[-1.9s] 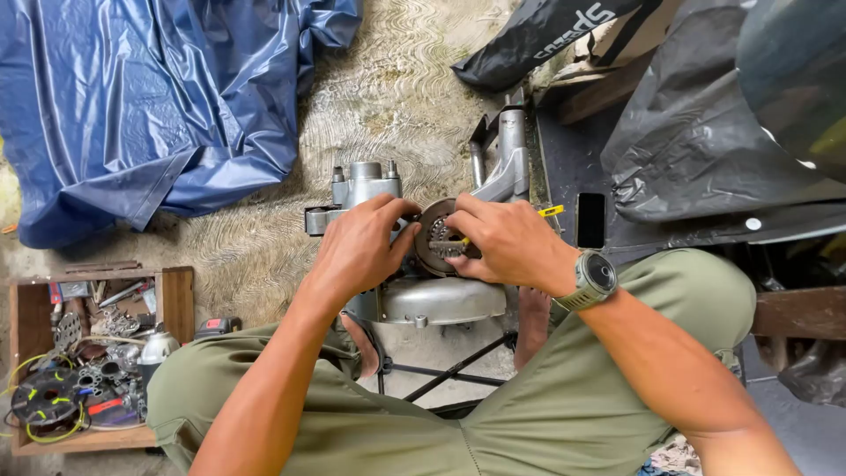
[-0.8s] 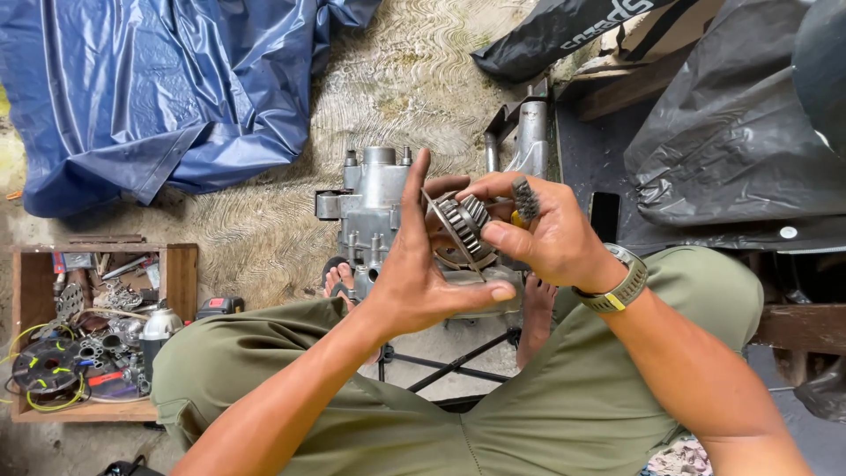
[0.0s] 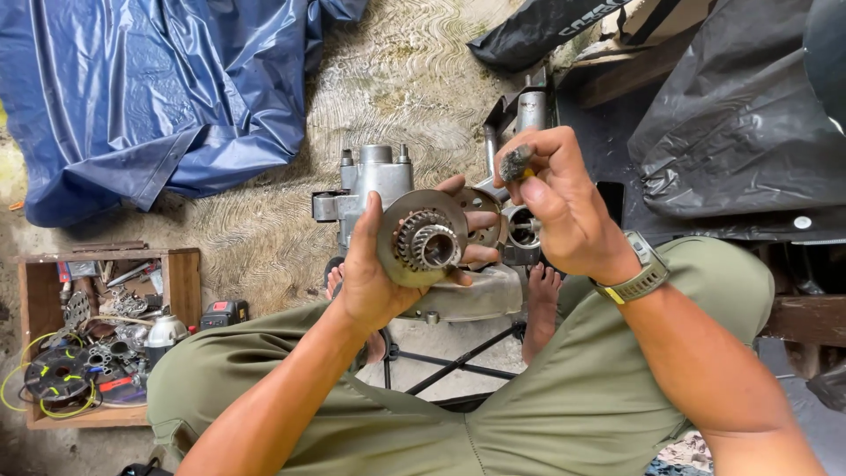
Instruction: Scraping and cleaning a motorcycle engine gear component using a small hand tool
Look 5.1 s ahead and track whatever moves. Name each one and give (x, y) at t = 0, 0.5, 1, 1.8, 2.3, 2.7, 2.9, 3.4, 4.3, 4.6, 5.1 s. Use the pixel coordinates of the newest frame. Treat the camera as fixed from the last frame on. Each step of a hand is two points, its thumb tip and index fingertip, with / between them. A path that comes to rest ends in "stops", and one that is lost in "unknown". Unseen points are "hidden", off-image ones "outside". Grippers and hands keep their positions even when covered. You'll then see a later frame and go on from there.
metal gear with round clutch plate: (423, 239) (429, 240) (435, 245) (442, 245) (436, 244) (438, 244) (439, 245) (437, 245) (446, 247) stops
small yellow-handled wire brush: (520, 167) (514, 195) (508, 199) (517, 177) (500, 182) (501, 177) (502, 177) (491, 195) (497, 178) (499, 167) (481, 182)
left hand: (373, 196)/(464, 181) (379, 196)/(464, 190) (387, 201)/(466, 209) (413, 207)/(479, 204) (409, 205)/(460, 210) (409, 206)/(464, 207) (408, 205)/(461, 206) (407, 204)/(462, 215) (421, 201)/(479, 226) (424, 198)/(476, 229) (422, 197)/(476, 217)
right hand: (528, 182)/(517, 164) (480, 207)/(475, 199) (471, 209)/(474, 199) (481, 192)/(483, 188) (454, 206)/(466, 209) (461, 197)/(472, 200) (461, 199)/(472, 204) (450, 216)/(465, 217) (456, 219)/(464, 214) (472, 202)/(463, 206) (470, 209)/(448, 215)

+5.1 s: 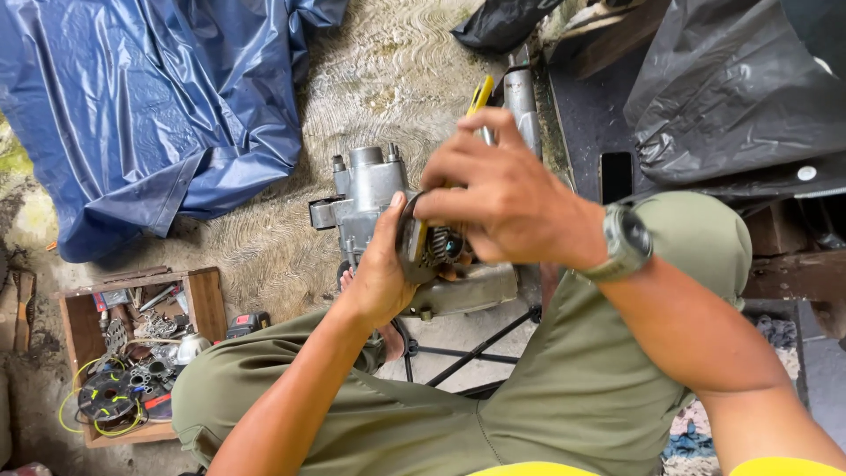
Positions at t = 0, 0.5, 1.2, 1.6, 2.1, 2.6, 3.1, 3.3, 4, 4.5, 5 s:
small yellow-handled wire brush: (449, 172) (482, 140) (480, 153) (470, 175) (468, 176) (475, 167) (478, 161) (476, 164) (474, 172) (485, 156) (485, 150)
left hand: (398, 194)/(458, 207) (396, 209)/(463, 209) (396, 194)/(467, 218) (397, 194)/(466, 230) (397, 196)/(462, 235) (397, 196)/(469, 220) (397, 197)/(467, 230) (395, 197)/(469, 227) (394, 198)/(465, 235) (397, 198)/(471, 230) (398, 187)/(474, 229)
right hand: (443, 200)/(420, 210) (458, 165)/(443, 174) (442, 186)/(459, 183) (434, 216)/(453, 214) (433, 216)/(455, 216) (440, 206)/(454, 212) (436, 197)/(459, 199) (439, 203)/(456, 206) (435, 213)/(455, 216) (440, 191)/(464, 195) (442, 187)/(459, 184)

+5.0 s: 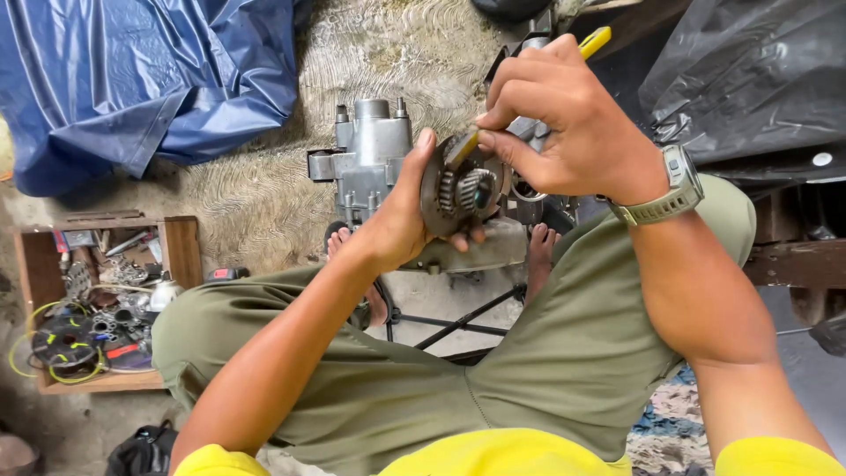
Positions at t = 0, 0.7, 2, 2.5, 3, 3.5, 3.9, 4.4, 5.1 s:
metal gear with round clutch plate: (459, 185) (468, 160) (458, 198) (461, 199) (467, 198) (461, 196) (454, 202) stops
small yellow-handled wire brush: (526, 98) (527, 93) (533, 126) (542, 133) (547, 137) (545, 120) (522, 135) (507, 139) (523, 115)
left hand: (426, 132)/(496, 189) (444, 111)/(496, 157) (425, 153)/(485, 191) (430, 155)/(501, 179) (443, 150)/(511, 154) (439, 150)/(495, 200) (425, 154)/(490, 166) (418, 156)/(480, 191) (419, 156)/(487, 187)
right hand: (474, 136)/(493, 133) (490, 124)/(495, 123) (477, 163)/(489, 160) (486, 167)/(496, 163) (499, 165)/(506, 161) (494, 154)/(503, 151) (475, 164)/(482, 159) (456, 175)/(465, 167) (463, 152)/(472, 149)

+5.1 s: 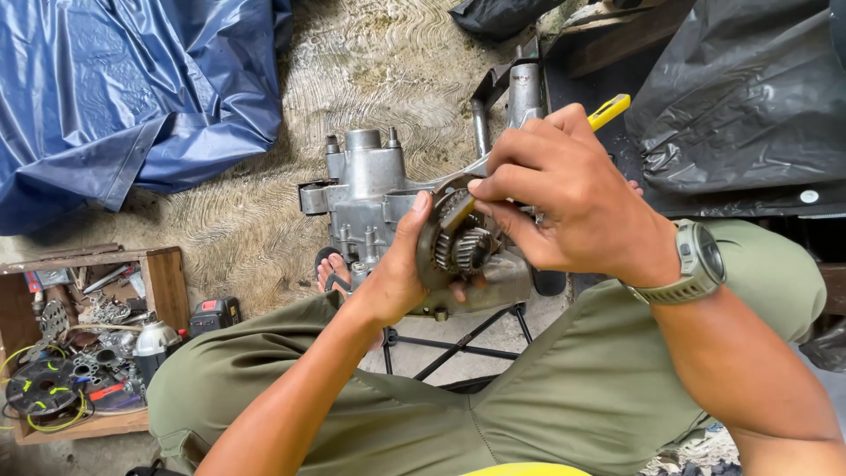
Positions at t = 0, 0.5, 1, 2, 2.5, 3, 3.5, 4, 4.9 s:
metal gear with round clutch plate: (453, 239) (453, 240) (453, 244) (452, 248) (454, 241) (405, 217) (476, 232) (479, 229) (480, 211)
small yellow-handled wire brush: (534, 163) (534, 165) (527, 174) (521, 183) (533, 171) (604, 125) (597, 139) (524, 165) (510, 158)
left hand: (421, 196)/(489, 221) (419, 199)/(483, 228) (420, 200)/(483, 235) (421, 203)/(480, 235) (419, 200)/(483, 227) (358, 187)/(439, 158) (506, 279)/(481, 161) (498, 277)/(483, 163) (471, 203)/(475, 160)
right hand: (473, 199)/(482, 196) (473, 203)/(485, 200) (476, 209)/(485, 209) (471, 220)/(473, 225) (475, 208)/(484, 205) (548, 133)/(553, 126) (565, 136)/(564, 130) (511, 192)/(516, 176) (508, 176)/(508, 177)

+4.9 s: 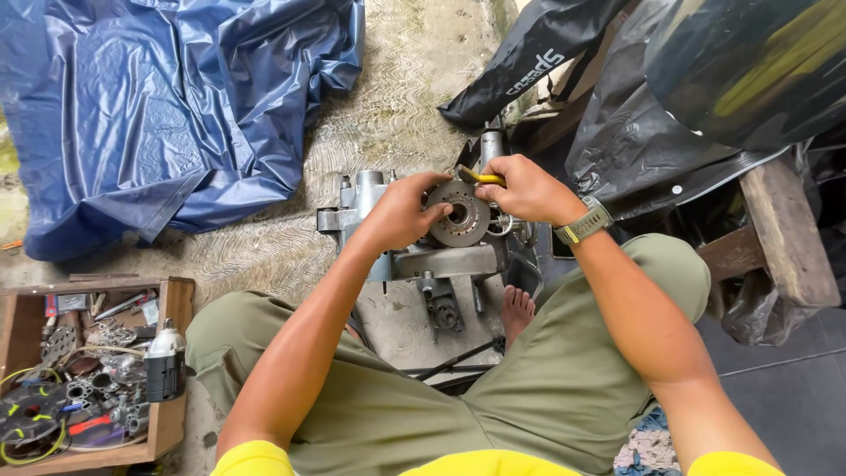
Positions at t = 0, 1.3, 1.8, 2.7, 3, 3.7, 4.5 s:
small yellow-handled wire brush: (482, 177) (498, 203) (509, 191) (504, 199) (508, 196) (500, 190) (500, 185)
left hand: (449, 207)/(451, 175) (437, 242)/(435, 208) (440, 240)/(439, 209) stops
right hand: (482, 192)/(483, 193) (457, 216)/(461, 219) (464, 203)/(475, 202) (462, 211)/(470, 211) (465, 206)/(471, 205) (459, 207)/(463, 204) (466, 206)/(466, 210)

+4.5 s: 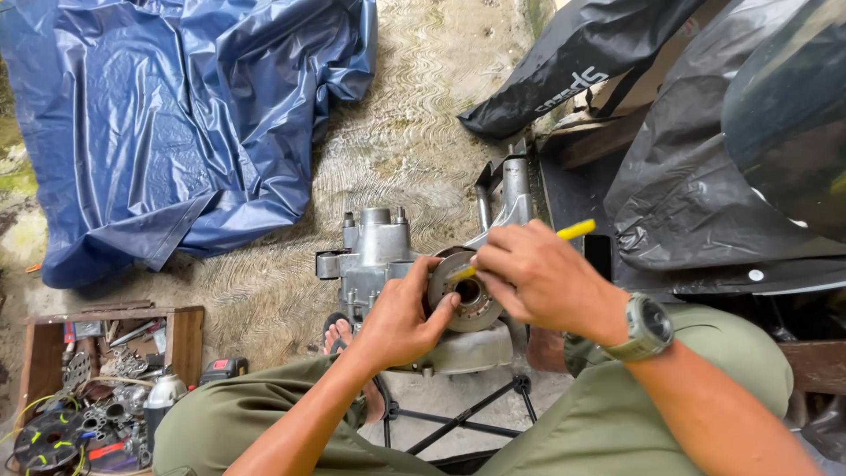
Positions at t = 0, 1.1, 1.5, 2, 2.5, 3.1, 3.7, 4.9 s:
small yellow-handled wire brush: (520, 253) (518, 243) (512, 248) (522, 241) (504, 259) (510, 252) (518, 245) (501, 262)
right hand: (481, 272)/(481, 275) (477, 266)/(481, 265) (472, 268)/(476, 270) (478, 260)/(484, 257) (462, 276)/(470, 279) (464, 270)/(470, 271) (474, 261)/(477, 263) (457, 280)/(462, 283)

